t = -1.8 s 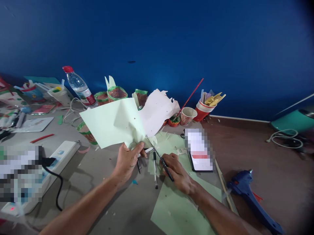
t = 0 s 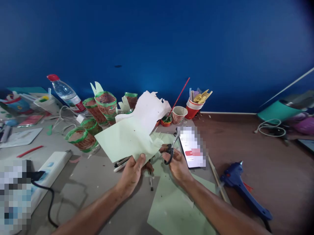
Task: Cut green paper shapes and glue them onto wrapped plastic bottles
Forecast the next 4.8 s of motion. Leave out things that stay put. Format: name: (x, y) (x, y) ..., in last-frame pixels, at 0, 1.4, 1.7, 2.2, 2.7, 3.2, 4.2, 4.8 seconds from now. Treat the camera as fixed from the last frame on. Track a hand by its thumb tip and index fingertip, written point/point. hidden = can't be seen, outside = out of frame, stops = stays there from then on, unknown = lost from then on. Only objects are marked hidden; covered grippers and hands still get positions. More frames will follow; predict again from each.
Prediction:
black-handled scissors: (171, 148) (164, 155) (167, 152) (158, 158) (161, 151) (160, 154) (157, 159) (157, 158)
light green paper sheet: (128, 140) (127, 158) (126, 157) (118, 151) (119, 150) (124, 149) (141, 156) (141, 158)
left hand: (149, 153)/(152, 155) (150, 161)/(150, 162) (149, 157)/(147, 159) (136, 150)/(138, 150) (140, 154)/(143, 153) (135, 151)/(135, 150) (137, 152)/(135, 152) (140, 149)/(135, 149)
right hand: (162, 153)/(161, 152) (155, 165)/(157, 165) (158, 163)/(158, 163) (156, 172)/(158, 173) (159, 164)/(158, 161) (159, 166)/(157, 166) (155, 173)/(153, 169) (159, 166)/(159, 163)

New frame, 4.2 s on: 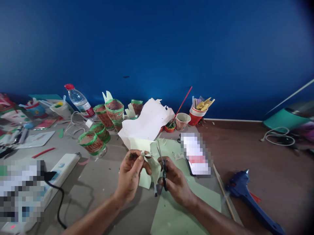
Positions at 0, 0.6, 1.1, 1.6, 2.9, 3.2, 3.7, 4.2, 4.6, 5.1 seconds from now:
black-handled scissors: (162, 164) (162, 162) (179, 142) (184, 144) (159, 177) (157, 170) stops
light green paper sheet: (147, 160) (147, 162) (170, 179) (175, 185) (159, 154) (154, 151) (155, 152) (151, 150) stops
left hand: (143, 155)/(141, 155) (146, 153)/(141, 152) (160, 154)/(153, 154) (163, 158)/(152, 162) (141, 146)/(138, 149) (137, 145)/(135, 148) (139, 145)/(136, 150) (141, 147)/(138, 152) (143, 146)/(138, 148) (142, 145)/(137, 144)
right hand: (160, 177)/(158, 173) (164, 171)/(164, 168) (176, 153)/(176, 153) (181, 150)/(183, 153) (161, 188)/(166, 195) (159, 175)/(165, 187) (159, 173)/(165, 186) (160, 176)/(163, 186) (158, 176)/(161, 186) (156, 178)/(160, 186)

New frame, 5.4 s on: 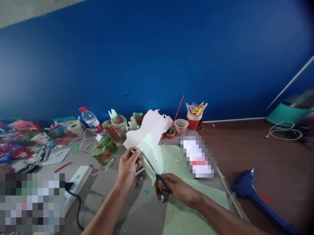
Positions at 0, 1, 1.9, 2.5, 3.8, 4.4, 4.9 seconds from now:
black-handled scissors: (156, 174) (162, 170) (175, 164) (174, 156) stops
light green paper sheet: (151, 153) (151, 155) (166, 149) (167, 149) (161, 148) stops
left hand: (142, 150)/(139, 154) (145, 148)/(141, 155) (160, 133)/(153, 139) (162, 135)/(156, 138) (160, 137)/(157, 141) (164, 139)/(160, 144) (162, 139)/(158, 144)
right hand: (156, 180)/(163, 189) (169, 180)/(165, 188) (180, 173)/(177, 183) (177, 164)/(175, 173) (177, 167)/(176, 172) (179, 167)/(175, 173) (178, 165)/(178, 171)

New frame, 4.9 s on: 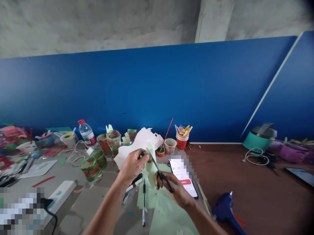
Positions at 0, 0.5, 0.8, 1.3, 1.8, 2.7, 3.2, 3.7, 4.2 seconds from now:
light green paper sheet: (151, 164) (150, 165) (149, 165) (148, 167) (148, 169) (147, 173) (142, 183) (145, 185) (145, 181)

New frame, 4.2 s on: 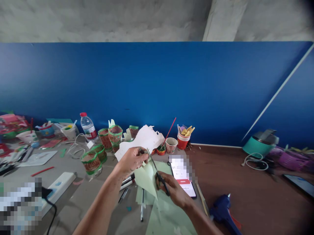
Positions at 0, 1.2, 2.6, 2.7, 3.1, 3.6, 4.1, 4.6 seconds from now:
light green paper sheet: (146, 178) (141, 184) (136, 190) (135, 190) (136, 189) (129, 216) stops
left hand: (150, 155)/(148, 158) (149, 157)/(146, 159) (148, 160)/(146, 161) (148, 159)/(147, 161) (148, 160)/(146, 162) (148, 158)/(146, 160) (150, 156)/(149, 148) (151, 159)/(152, 152)
right hand: (159, 182)/(161, 187) (154, 182)/(161, 188) (159, 183)/(161, 190) (158, 183)/(162, 191) (156, 184)/(161, 191) (158, 180)/(161, 188) (159, 175)/(162, 179) (158, 177)/(161, 180)

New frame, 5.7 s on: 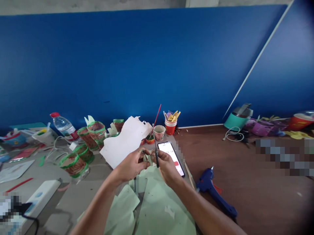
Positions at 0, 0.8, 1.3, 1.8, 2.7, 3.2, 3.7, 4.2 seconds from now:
black-handled scissors: (156, 153) (161, 145) (160, 145) (159, 145) (148, 157) (145, 159) (141, 164) (143, 162)
small green paper cutout: (148, 158) (150, 152) (149, 151) (148, 149) (133, 143) (129, 141) (129, 140) (134, 144)
left hand: (150, 164)/(150, 157) (154, 155)/(150, 155) (153, 154)/(149, 157) (148, 152)/(145, 153) (131, 141)/(131, 142) (127, 140)/(126, 140) (126, 140)/(126, 140) (132, 144)/(132, 143)
right hand: (150, 157)/(153, 159) (156, 153)/(155, 153) unknown

